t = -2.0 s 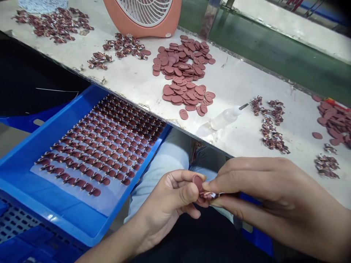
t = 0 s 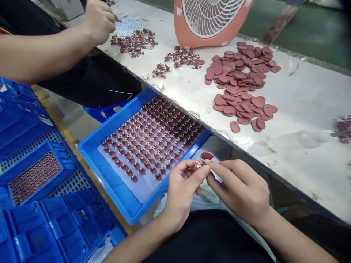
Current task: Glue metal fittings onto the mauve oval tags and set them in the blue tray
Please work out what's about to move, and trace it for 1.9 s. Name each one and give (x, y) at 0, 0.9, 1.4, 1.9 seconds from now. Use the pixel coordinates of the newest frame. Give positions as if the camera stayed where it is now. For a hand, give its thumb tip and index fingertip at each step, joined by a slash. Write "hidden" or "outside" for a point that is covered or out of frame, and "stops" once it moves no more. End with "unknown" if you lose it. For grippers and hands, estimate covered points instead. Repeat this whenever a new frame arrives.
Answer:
mauve oval tag: (207, 156) (148, 176) (148, 176) (163, 174)
small metal fitting: (200, 164) (144, 174) (144, 173) (158, 170)
left hand: (210, 165)/(203, 167) (145, 178)/(145, 175) (145, 177)/(145, 174) (211, 153)/(212, 138)
right hand: (211, 172)/(207, 164) (230, 188)/(228, 184) (234, 187)/(233, 182) (282, 143)/(322, 125)

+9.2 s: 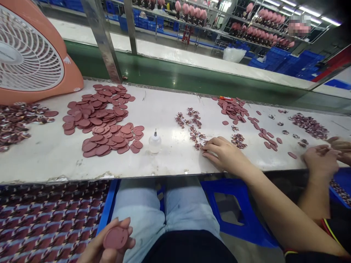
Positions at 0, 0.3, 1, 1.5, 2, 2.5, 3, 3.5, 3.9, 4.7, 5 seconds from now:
mauve oval tag: hidden (120, 236) (136, 249) (133, 256) (136, 252) (137, 252) (133, 259) outside (127, 258) (123, 260) (107, 262)
small metal fitting: (202, 149) (205, 163) (154, 233) (140, 250) (138, 250) (136, 254) outside outside outside outside (113, 255)
right hand: (203, 152)/(202, 151) (208, 175)/(203, 159) (157, 241)/(144, 235) (146, 257)/(133, 254) (145, 256)/(133, 256) (143, 255)/outside outside unknown

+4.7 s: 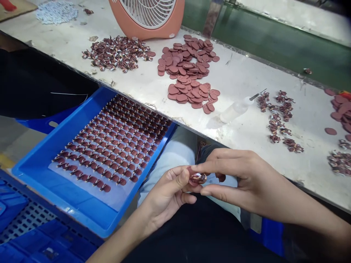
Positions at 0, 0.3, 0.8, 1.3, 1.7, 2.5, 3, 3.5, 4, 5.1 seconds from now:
mauve oval tag: (193, 176) (183, 169) (178, 168) (177, 168) (177, 168) (166, 146) (108, 192) (115, 194) (116, 192) (120, 185)
small metal fitting: (199, 178) (187, 168) (182, 166) (181, 167) (180, 166) (160, 155) (101, 192) (108, 194) (110, 192) (115, 182)
clear needle-tip glue bottle: (235, 110) (235, 110) (235, 110) (235, 110) (235, 110) (235, 110) (235, 110) (235, 110) (235, 110) (243, 168)
left hand: (189, 170)/(197, 172) (176, 163)/(187, 165) (173, 164)/(178, 168) (174, 165)/(177, 166) (175, 165)/(177, 167) (167, 155)/(164, 158) (103, 193)/(104, 192) (110, 194)/(113, 194) (140, 161)/(137, 152) (213, 150)/(209, 144)
right hand: (203, 187)/(189, 172) (197, 167)/(188, 159) (182, 169)/(178, 168) (182, 170)/(181, 174) (181, 170)/(180, 173) (171, 161)/(161, 154) (188, 169)/(181, 164) (193, 168)/(189, 164) (237, 133)/(264, 112) (215, 157)/(228, 154)

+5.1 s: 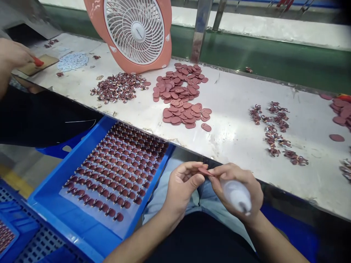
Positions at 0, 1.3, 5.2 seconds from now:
mauve oval tag: (205, 172) (185, 189) hidden
clear needle-tip glue bottle: (236, 195) (259, 212) (228, 135)
left hand: (206, 176)/(203, 167) (184, 193)/(187, 180) unknown
right hand: (211, 180)/(221, 179) (264, 227)/(237, 189) (275, 146)/(277, 151)

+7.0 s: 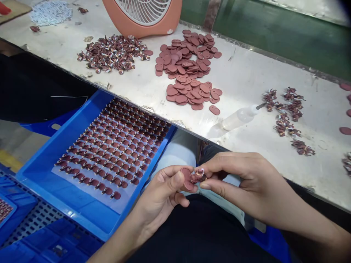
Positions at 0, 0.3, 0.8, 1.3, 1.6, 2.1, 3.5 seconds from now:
mauve oval tag: (188, 179) (189, 180) (187, 177) (187, 175) (187, 176) (191, 181) (181, 177)
small metal fitting: (199, 175) (198, 178) (194, 176) (193, 175) (192, 179) (201, 192) (186, 184)
left hand: (184, 172)/(193, 175) (186, 173)/(192, 179) (186, 169)/(193, 174) (185, 168)/(192, 172) (187, 171)/(192, 173) (191, 179)/(197, 175) (180, 172)/(186, 173)
right hand: (202, 182)/(197, 180) (204, 183)/(196, 182) (200, 179)/(196, 183) (201, 176)/(194, 180) (200, 181)/(197, 186) (212, 198)/(196, 191) (194, 185)/(189, 190)

